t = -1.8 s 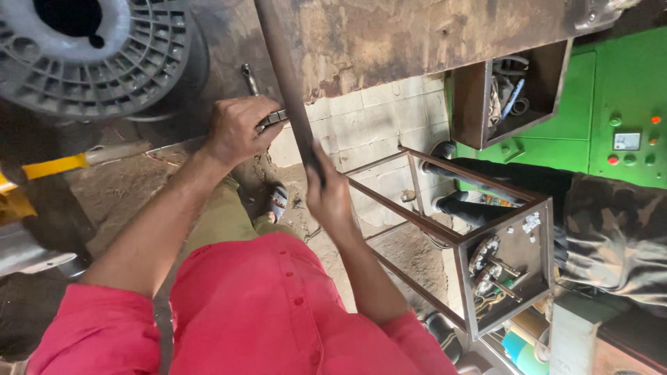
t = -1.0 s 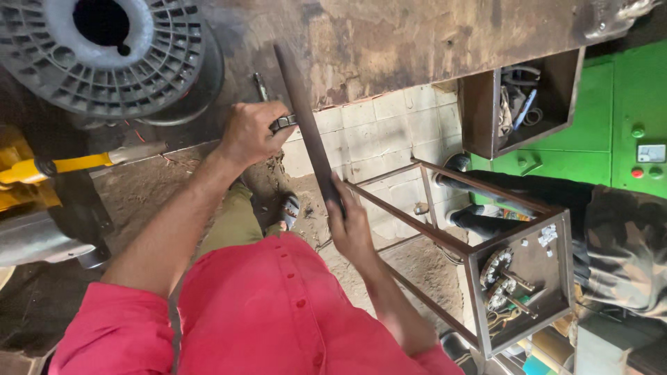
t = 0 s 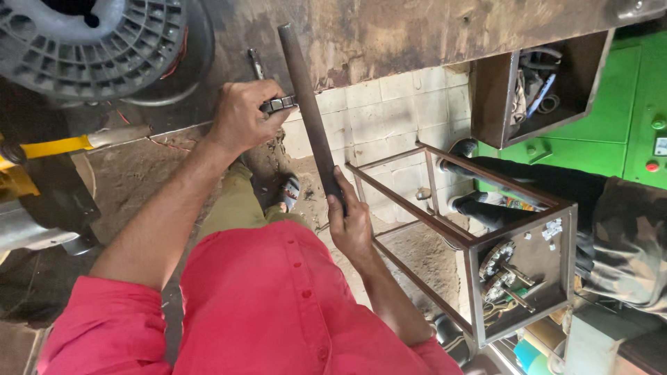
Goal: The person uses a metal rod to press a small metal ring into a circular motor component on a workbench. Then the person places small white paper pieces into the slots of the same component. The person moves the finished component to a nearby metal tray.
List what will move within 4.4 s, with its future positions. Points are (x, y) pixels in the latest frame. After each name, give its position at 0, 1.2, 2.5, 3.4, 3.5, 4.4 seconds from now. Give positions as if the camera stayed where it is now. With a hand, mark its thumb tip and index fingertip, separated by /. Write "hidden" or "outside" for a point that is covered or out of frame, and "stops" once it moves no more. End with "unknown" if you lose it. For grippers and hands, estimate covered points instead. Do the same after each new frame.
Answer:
long flat metal file: (312, 115) (305, 109) (309, 120) (294, 67) (304, 108) (295, 53)
left hand: (292, 107)/(280, 101) (290, 105)/(283, 96) (291, 106)/(280, 97) (290, 109)/(283, 99) (289, 108)/(282, 98) (292, 106)/(292, 94)
right hand: (333, 197)/(339, 170) (322, 183)/(329, 150) (335, 204)/(341, 178) (312, 153)/(321, 124) (326, 192)/(333, 162) (319, 141)/(323, 112)

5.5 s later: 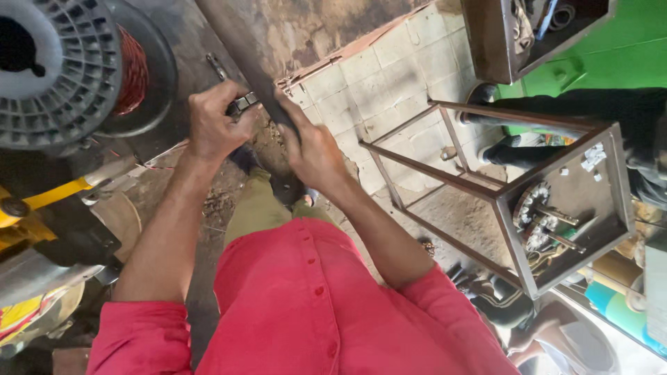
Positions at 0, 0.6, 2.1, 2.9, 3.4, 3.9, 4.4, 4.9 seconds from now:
long flat metal file: (246, 54) (272, 104) (263, 77) (238, 45) (252, 41) (277, 104) (274, 107) (260, 71)
round motor stator with shaft: (241, 104) (245, 109) (250, 103) (248, 105) (257, 100) (250, 104) (248, 107) (254, 118)
left hand: (259, 110)/(249, 103) (258, 110)/(249, 103) (265, 109)/(255, 101) (257, 109)/(252, 99) (272, 105)/(259, 99) (266, 106)/(255, 98) (262, 108)/(252, 104) (261, 118)/(258, 100)
right hand: (297, 148)/(294, 113) (319, 184)/(317, 152) (313, 164)/(311, 133) (290, 145)/(290, 109) (293, 109)/(289, 82) (318, 177)/(316, 144) (315, 179)/(313, 144) (305, 136)/(302, 109)

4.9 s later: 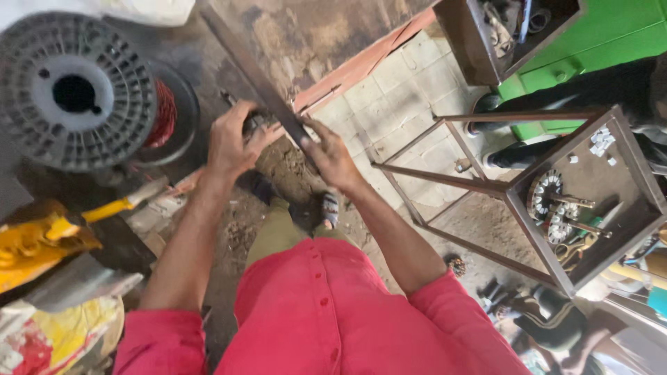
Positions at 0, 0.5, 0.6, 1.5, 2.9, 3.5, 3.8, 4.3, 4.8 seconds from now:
long flat metal file: (257, 80) (283, 116) (283, 118) (302, 150) (294, 131) (291, 133) (261, 89) (245, 64) (259, 81)
right hand: (302, 134)/(297, 111) (322, 171)/(317, 142) (314, 168)/(310, 136) (328, 196)/(326, 166) (332, 186)/(328, 158) (326, 182)/(321, 154) (309, 152)/(304, 126) (292, 125)/(290, 98) (307, 144)/(304, 118)

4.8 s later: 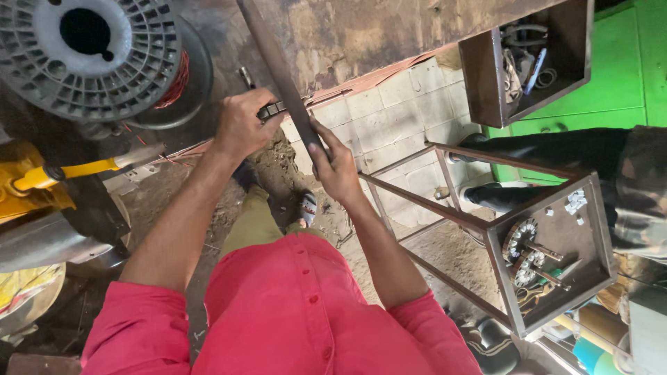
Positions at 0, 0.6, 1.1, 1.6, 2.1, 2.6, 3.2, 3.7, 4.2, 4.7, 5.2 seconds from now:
long flat metal file: (281, 78) (303, 124) (297, 112) (275, 56) (278, 63) (274, 65) (278, 66) (278, 67) (278, 72) (273, 66) (273, 66)
right hand: (315, 151)/(317, 125) (332, 193)/(334, 167) (325, 177)/(327, 147) (306, 119)/(307, 95) (312, 133)/(311, 107) (306, 149)/(311, 119) (307, 142)/(311, 115) (312, 139)/(312, 113) (311, 156)/(315, 129) (309, 154)/(312, 127) (308, 162)/(312, 135)

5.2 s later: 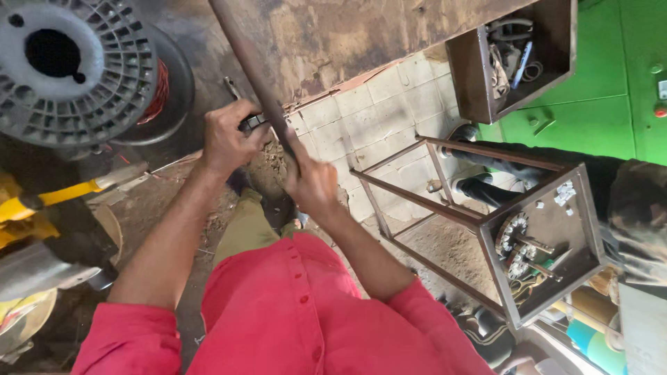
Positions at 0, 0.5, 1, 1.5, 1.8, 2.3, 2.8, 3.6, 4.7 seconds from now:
long flat metal file: (254, 75) (266, 68) (285, 127) (282, 126) (259, 66) (261, 72) (265, 83) (305, 160) (292, 143)
right hand: (297, 170)/(299, 143) (302, 139)/(300, 113) (313, 186)/(315, 157) (310, 187)/(312, 157) (296, 135)/(295, 110) (301, 144)/(299, 118) (298, 159)/(301, 129) (328, 210)/(329, 179) (316, 197)/(318, 166)

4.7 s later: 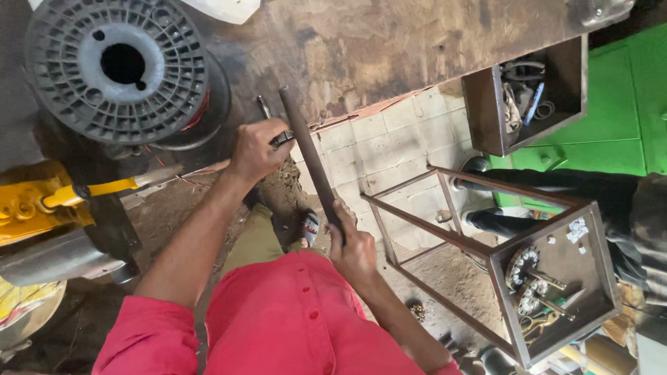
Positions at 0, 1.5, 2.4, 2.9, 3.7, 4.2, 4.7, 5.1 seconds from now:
long flat metal file: (312, 159) (298, 91) (321, 164) (320, 162) (297, 98) (290, 86) (287, 81) (303, 98)
round motor stator with shaft: (281, 138) (291, 142) (285, 137) (284, 136) (288, 133) (285, 135) (284, 133) (295, 141)
right hand: (329, 212)/(334, 183) (325, 147)/(325, 125) (343, 221)/(346, 195) (339, 222)/(343, 194) (322, 157)/(323, 134) (314, 165)/(319, 139) (312, 165)/(318, 138) (326, 153)/(326, 129)

